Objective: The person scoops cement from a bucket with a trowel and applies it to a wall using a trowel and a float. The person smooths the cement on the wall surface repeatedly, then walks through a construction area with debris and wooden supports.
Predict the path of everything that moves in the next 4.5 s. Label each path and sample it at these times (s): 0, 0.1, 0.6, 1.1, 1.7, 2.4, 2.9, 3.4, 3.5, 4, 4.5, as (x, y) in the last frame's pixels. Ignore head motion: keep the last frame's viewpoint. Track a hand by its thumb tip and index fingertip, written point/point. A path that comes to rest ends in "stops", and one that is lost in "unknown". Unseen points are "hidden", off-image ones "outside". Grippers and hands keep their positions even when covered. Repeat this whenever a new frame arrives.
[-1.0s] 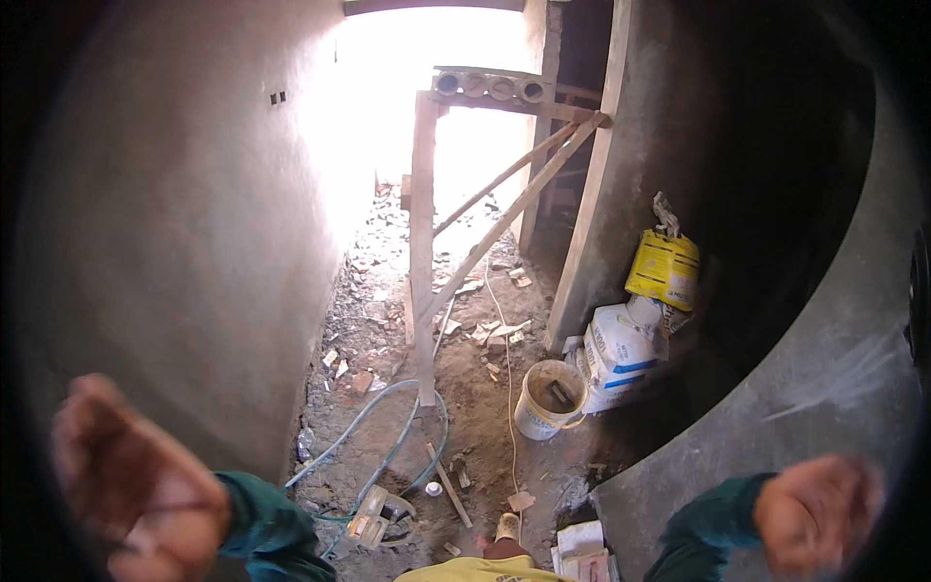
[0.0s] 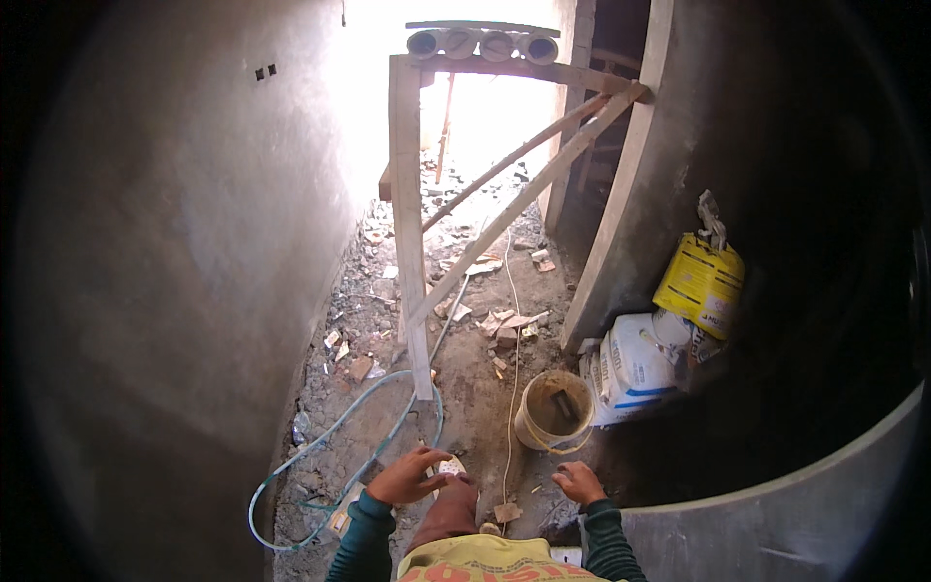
flat reddish-brown brick piece: (361, 368) (361, 368) (361, 368) (361, 368) (361, 368) (361, 368) (375, 370) (348, 298) (347, 286) (353, 250) (351, 251)
left hand: (454, 481)/(453, 458) (446, 468)/(444, 448) (421, 385)/(421, 369) (434, 351)/(426, 335) (371, 341)/(364, 338) (316, 391)/(314, 397) (335, 394)/(329, 402) (336, 329)/(332, 330) (342, 287)/(339, 286) (359, 255)/(363, 248) (346, 252)/(350, 259)
right hand: (551, 478)/(558, 468) (550, 471)/(556, 460) (530, 399)/(535, 396) (526, 392)/(529, 392) (453, 358)/(455, 358) (383, 376)/(399, 373) (366, 384)/(397, 379) (372, 304)/(358, 309) (373, 291)/(359, 296) (372, 258)/(365, 263) (377, 255)/(367, 260)

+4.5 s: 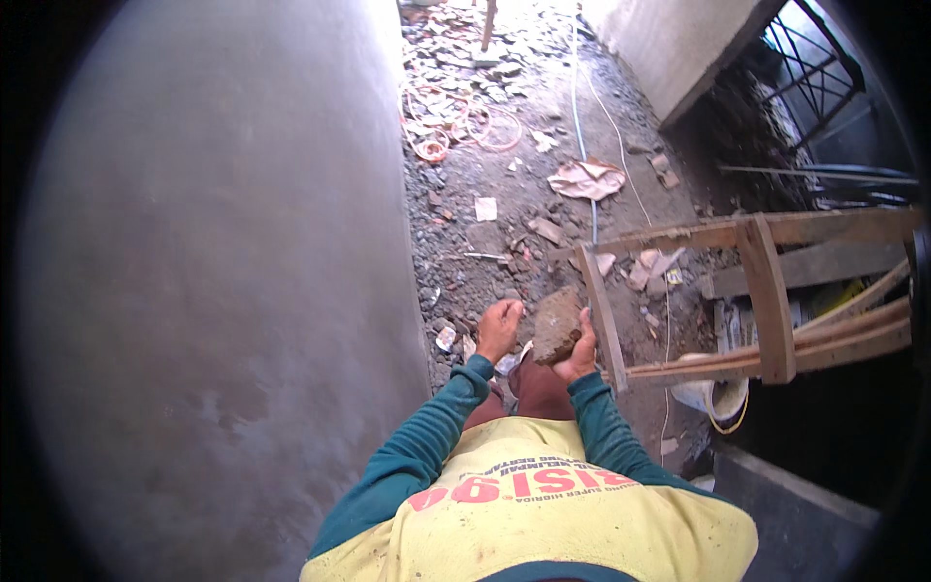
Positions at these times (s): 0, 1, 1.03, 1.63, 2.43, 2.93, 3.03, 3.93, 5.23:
flat reddish-brown brick piece: (556, 324) (515, 25) (505, 22) hidden hidden hidden hidden hidden hidden
left hand: (519, 306)/(519, 305) (481, 101)/(490, 112) (478, 94)/(492, 104) outside/(453, 4) (422, 21)/(428, 26) (426, 52)/(426, 57) (425, 61)/(424, 66) (405, 79)/(406, 87) (414, 72)/(411, 69)
right hand: (586, 308)/(556, 304) (530, 48)/(539, 39) (520, 53)/(528, 40) (555, 89)/(561, 98) (548, 24)/(557, 28) outside outside outside outside

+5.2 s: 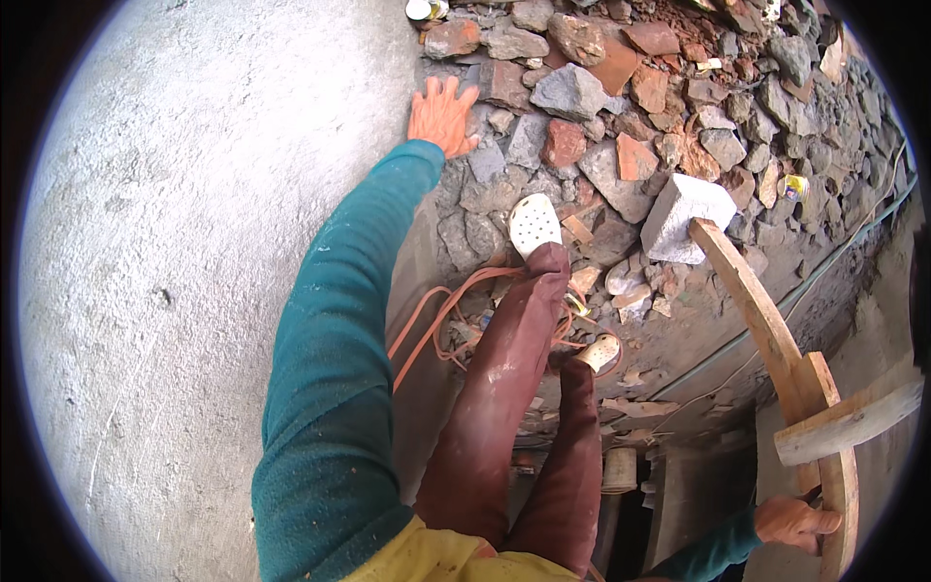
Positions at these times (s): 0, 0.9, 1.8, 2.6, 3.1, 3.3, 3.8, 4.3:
gray-brown brick chunk: (445, 87) (669, 510) (683, 580) outside (568, 539) (529, 524) (473, 516) (455, 509)
left hand: (473, 139)/(465, 104) (632, 496)/(628, 501) outside (682, 487)/(693, 429) outside outside outside outside
right hand: (837, 494)/(829, 531) (824, 422)/(837, 458) outside/(725, 540) outside/(700, 572) (566, 540)/(583, 526) (519, 532)/(534, 509) (459, 514)/(472, 514) (445, 512)/(456, 505)

